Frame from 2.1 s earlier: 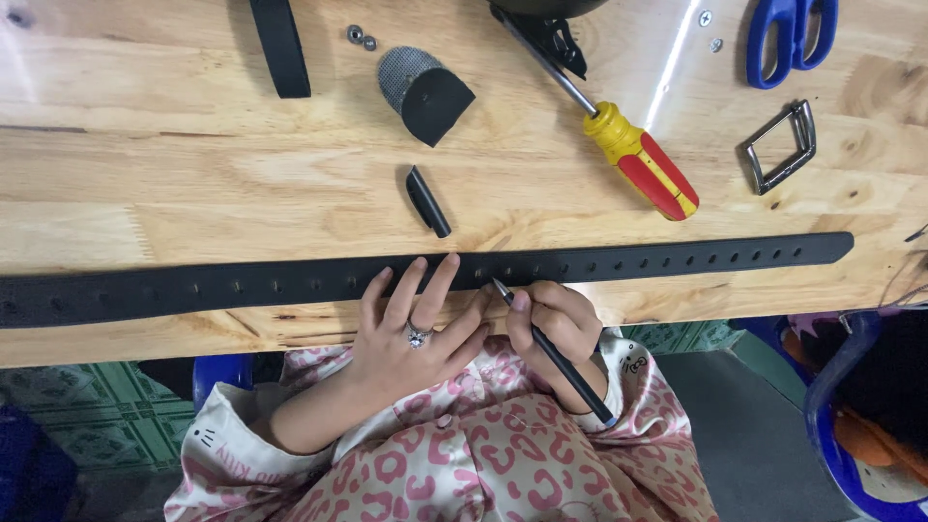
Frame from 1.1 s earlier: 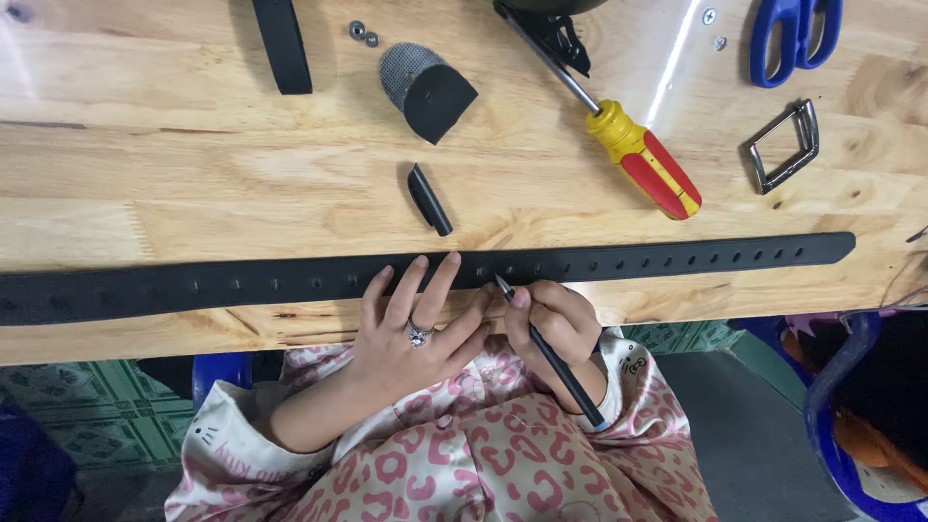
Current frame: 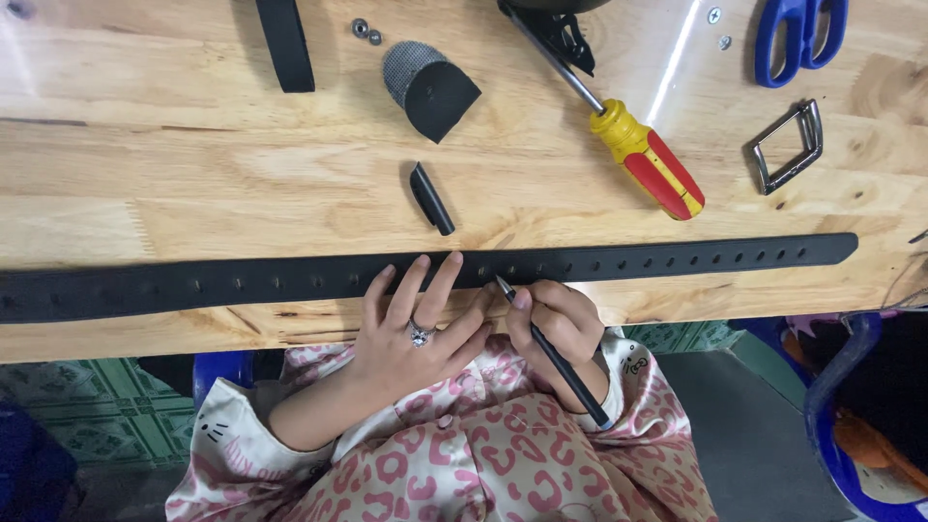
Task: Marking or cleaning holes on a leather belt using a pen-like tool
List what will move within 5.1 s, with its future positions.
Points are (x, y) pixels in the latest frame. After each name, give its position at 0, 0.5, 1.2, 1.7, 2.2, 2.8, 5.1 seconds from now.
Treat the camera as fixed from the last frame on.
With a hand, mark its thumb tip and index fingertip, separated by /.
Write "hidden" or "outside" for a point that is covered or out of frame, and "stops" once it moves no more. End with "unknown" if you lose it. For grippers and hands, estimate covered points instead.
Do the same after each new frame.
black pen with silver tip: (552, 352) (554, 355) (552, 352) (552, 353) (553, 353) (557, 356) (705, 324)
left hand: (490, 323)/(486, 300) (491, 323)/(487, 301) (490, 324)/(487, 299) (490, 323)/(486, 301) (490, 325)/(488, 300) (492, 328)/(490, 301) outside
right hand: (521, 290)/(528, 324) (525, 287)/(532, 325) (522, 289)/(527, 324) (522, 287)/(528, 324) (524, 286)/(529, 324) (529, 290)/(532, 329) (744, 311)/(703, 295)

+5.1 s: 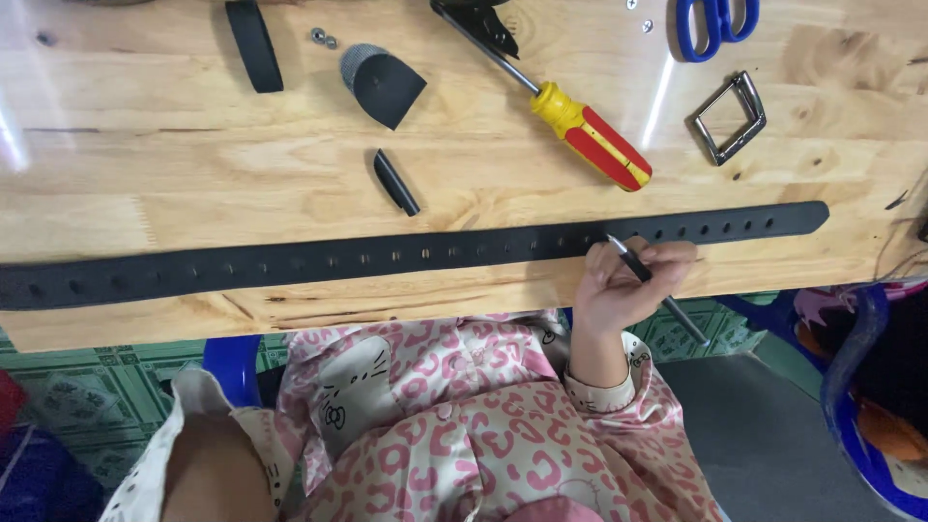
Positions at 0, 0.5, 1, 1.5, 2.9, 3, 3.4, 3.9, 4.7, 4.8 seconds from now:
black pen with silver tip: (655, 289) (566, 315) (551, 317) stops
left hand: (360, 509)/(350, 493) (482, 319)/(485, 279) (491, 311)/(488, 267) stops
right hand: (688, 273)/(652, 262) (521, 272)/(528, 287) (511, 276)/(518, 284) (510, 274)/(518, 283) (512, 273)/(518, 283) (512, 272)/(517, 282) (515, 273)/(520, 288) (522, 267)/(528, 285) stops

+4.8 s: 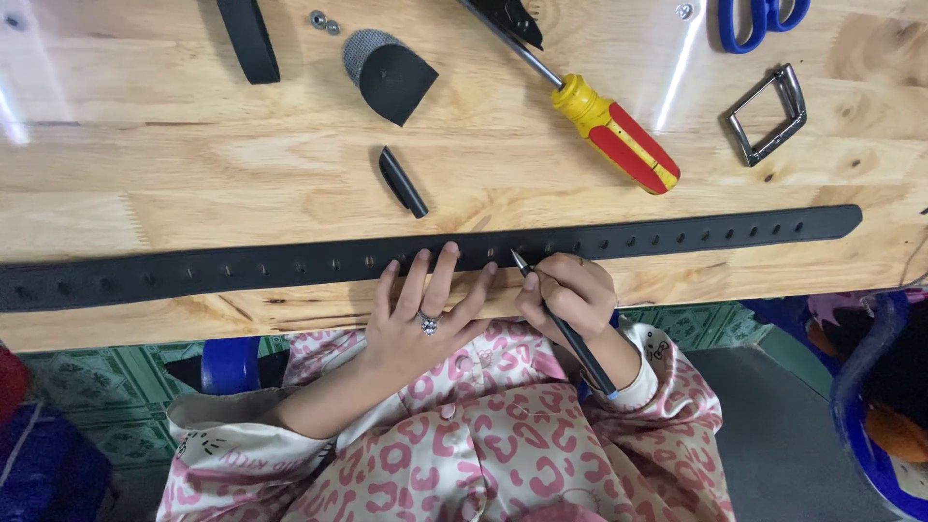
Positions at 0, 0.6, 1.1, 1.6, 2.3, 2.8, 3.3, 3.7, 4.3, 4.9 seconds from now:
black pen with silver tip: (564, 323) (564, 322) (578, 318) (567, 320) (645, 275) (567, 318) (562, 319) (562, 319) (611, 319) (572, 327)
right hand: (531, 269)/(537, 295) (530, 268)/(538, 292) (541, 260)/(544, 291) (534, 263)/(537, 288) (627, 237)/(630, 257) (535, 256)/(549, 302) (529, 253)/(544, 301) (538, 252)/(550, 298) (581, 268)/(589, 305) (541, 266)/(551, 310)

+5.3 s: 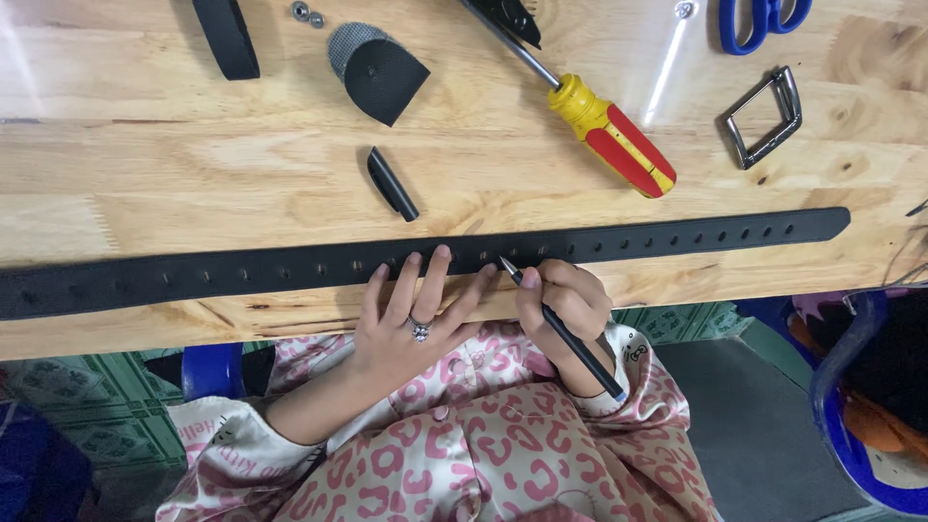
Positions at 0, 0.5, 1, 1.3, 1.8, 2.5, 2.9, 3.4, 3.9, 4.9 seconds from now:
black pen with silver tip: (563, 329) (560, 331) (569, 328) (565, 328) (557, 331) (569, 328) (560, 329) (568, 326) (711, 273) (685, 313)
left hand: (488, 313)/(491, 271) (487, 313)/(491, 271) (487, 313)/(491, 271) (487, 312)/(491, 270) (487, 313)/(491, 273) (486, 314)/(490, 272) (487, 312)/(492, 272) (488, 313)/(492, 271) (488, 324)/(495, 277) outside
right hand: (534, 265)/(541, 312) (531, 266)/(539, 311) (537, 268)/(538, 306) (532, 269)/(545, 314) (530, 268)/(537, 311) (535, 264)/(548, 311) (528, 267)/(538, 310) (554, 258)/(559, 303) (738, 257)/(714, 276) (732, 302)/(685, 288)

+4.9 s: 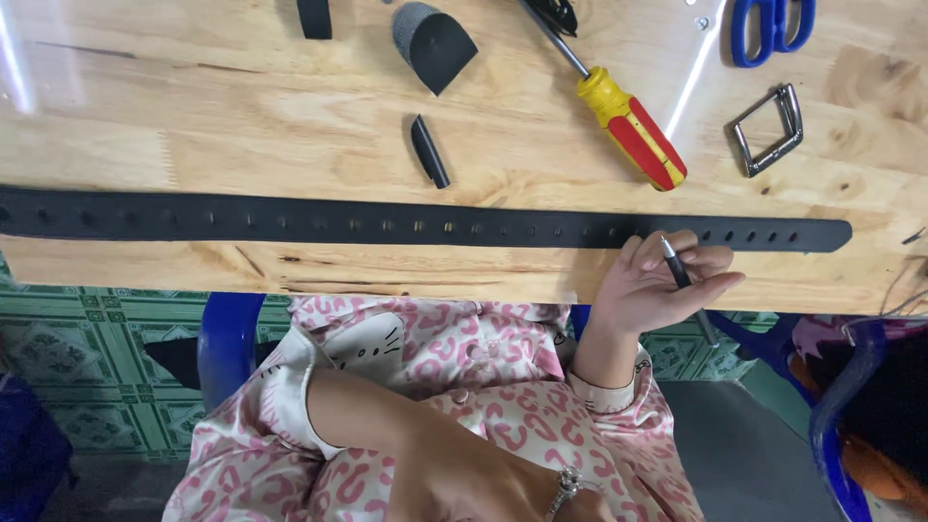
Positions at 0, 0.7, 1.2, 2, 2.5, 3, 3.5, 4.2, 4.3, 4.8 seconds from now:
black pen with silver tip: (689, 290) (679, 301) (626, 299) (599, 288) (596, 288) (598, 288) (614, 292) (605, 288) stops
left hand: (492, 514)/(585, 482) (532, 327)/(561, 294) (523, 292)/(546, 263) (521, 277)/(543, 254) (528, 275)/(542, 252) (523, 276)/(541, 255) stops
right hand: (733, 280)/(690, 266) (718, 295)/(659, 286) (588, 231)/(597, 285) (576, 220)/(581, 273) (575, 219)/(578, 270) (577, 219)/(579, 271) stops

